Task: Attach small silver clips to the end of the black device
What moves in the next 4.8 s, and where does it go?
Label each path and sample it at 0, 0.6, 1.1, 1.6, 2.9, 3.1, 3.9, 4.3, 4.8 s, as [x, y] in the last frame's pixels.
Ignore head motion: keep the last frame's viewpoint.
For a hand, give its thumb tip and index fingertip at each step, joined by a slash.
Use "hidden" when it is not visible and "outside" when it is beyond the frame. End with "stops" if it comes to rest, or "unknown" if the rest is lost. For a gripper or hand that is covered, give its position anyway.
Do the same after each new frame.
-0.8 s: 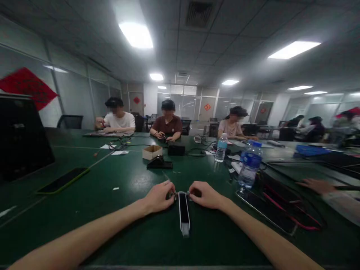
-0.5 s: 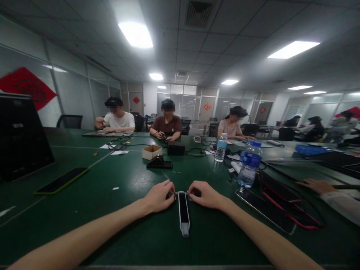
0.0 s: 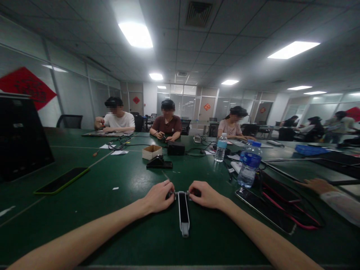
black device with silver-white frame: [183, 212] [183, 212] [183, 212] [183, 212] [184, 214] [184, 213] [206, 178] [206, 168] hidden
bunch of small silver clips: [190, 196] [190, 196] [190, 196] [190, 196] [190, 196] [190, 196] [194, 174] [198, 166] [203, 161]
right hand: [191, 196]/[190, 195] [190, 196]/[190, 195] [191, 196]/[190, 195] [190, 196]/[190, 195] [179, 213]/[178, 213] [180, 210]/[178, 211] [203, 182]/[200, 179] [205, 170]/[203, 164] [205, 164]/[201, 160]

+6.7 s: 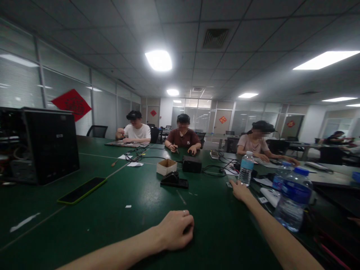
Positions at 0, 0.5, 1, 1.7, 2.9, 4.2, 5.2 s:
right hand: [235, 189]/[230, 182] [236, 189]/[230, 181] [235, 190]/[230, 183] [233, 187]/[243, 185] [234, 186]/[246, 185] [244, 184]/[244, 184] [237, 189]/[240, 189]

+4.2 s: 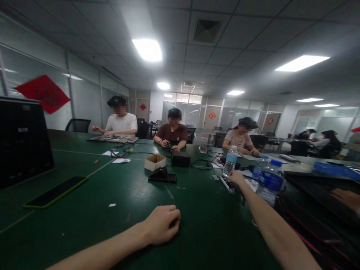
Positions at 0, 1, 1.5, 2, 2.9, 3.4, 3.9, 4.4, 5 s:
black device with silver-white frame: [227, 184] [224, 182] [222, 180] [222, 181] [219, 177] [220, 176] [222, 176] [224, 178] [226, 180]
right hand: [229, 177]/[229, 177] [222, 182]/[225, 181] [220, 182]/[223, 181] [218, 181]/[222, 180] [218, 180]/[221, 180] [218, 178]/[220, 180] [224, 180]/[224, 174] unknown

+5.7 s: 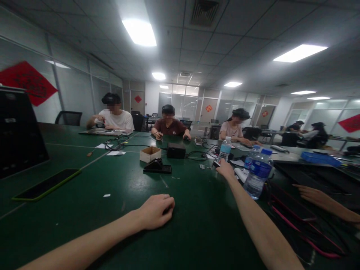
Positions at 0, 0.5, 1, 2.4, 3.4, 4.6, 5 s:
black device with silver-white frame: [218, 166] [197, 201] [180, 223] stops
left hand: [171, 212]/[172, 212] [172, 205]/[172, 198] [170, 203]/[172, 206] stops
right hand: [218, 169]/[219, 164] [191, 198]/[191, 184] [179, 191]/[185, 192] [205, 163]/[210, 164] [189, 195]/[187, 185] [206, 189]/[201, 189] [206, 190]/[204, 190]

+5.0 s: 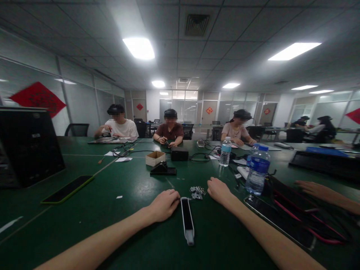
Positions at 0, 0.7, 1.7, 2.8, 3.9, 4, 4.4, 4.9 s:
right hand: [210, 188]/[209, 188] [211, 187]/[212, 190] [193, 197]/[191, 201] [191, 201]/[187, 199] [210, 187]/[208, 188] [211, 188]/[209, 189] [207, 190]/[203, 190] [208, 189]/[205, 190]

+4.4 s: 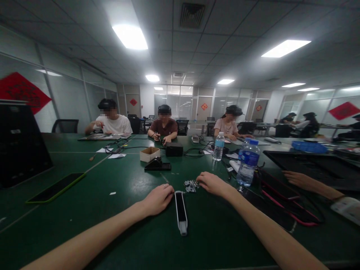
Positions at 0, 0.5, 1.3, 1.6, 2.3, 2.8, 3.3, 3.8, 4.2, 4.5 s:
right hand: [200, 184]/[196, 183] [201, 182]/[198, 184] [190, 192]/[187, 193] [189, 194]/[186, 194] [188, 196]/[186, 195] [187, 195]/[185, 195] [183, 194]/[182, 193] [194, 182]/[192, 182] [191, 185]/[188, 184] [191, 182]/[189, 184]

